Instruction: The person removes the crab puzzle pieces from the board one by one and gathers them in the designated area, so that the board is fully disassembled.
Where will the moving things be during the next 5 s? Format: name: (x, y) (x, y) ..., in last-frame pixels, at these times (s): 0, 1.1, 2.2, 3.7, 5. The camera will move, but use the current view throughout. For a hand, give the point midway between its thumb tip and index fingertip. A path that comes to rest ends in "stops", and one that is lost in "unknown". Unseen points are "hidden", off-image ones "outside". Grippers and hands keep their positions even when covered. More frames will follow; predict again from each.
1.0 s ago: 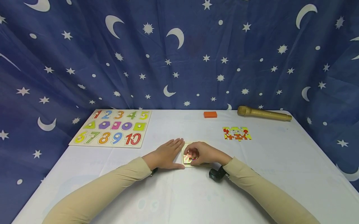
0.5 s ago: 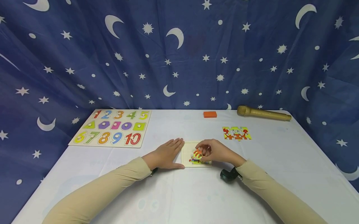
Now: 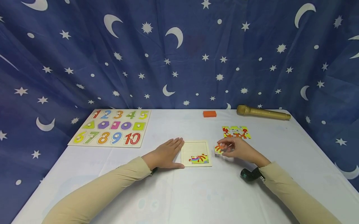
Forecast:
red and yellow crab-leg puzzle piece: (220, 149) (229, 144) stops
right hand: (219, 150) (231, 145) (232, 144) (195, 159) (195, 160)

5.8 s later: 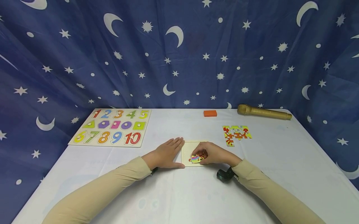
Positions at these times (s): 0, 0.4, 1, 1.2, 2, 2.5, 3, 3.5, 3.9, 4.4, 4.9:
purple-striped crab puzzle piece: (195, 159) (195, 159) (196, 158) (198, 156) (227, 148) (239, 143) stops
right hand: (196, 160) (195, 160) (197, 159) (199, 157) (229, 150) (242, 144) stops

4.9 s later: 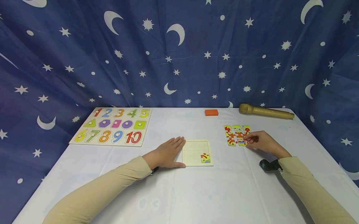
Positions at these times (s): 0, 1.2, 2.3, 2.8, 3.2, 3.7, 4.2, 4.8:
crab-leg puzzle piece with blue corner: (205, 158) (205, 158) (205, 158) (204, 158) (204, 158) (203, 157) (207, 155) (230, 147)
right hand: (245, 143) (209, 153) (204, 161) (202, 160) (201, 158) (204, 157) (207, 155) (230, 147)

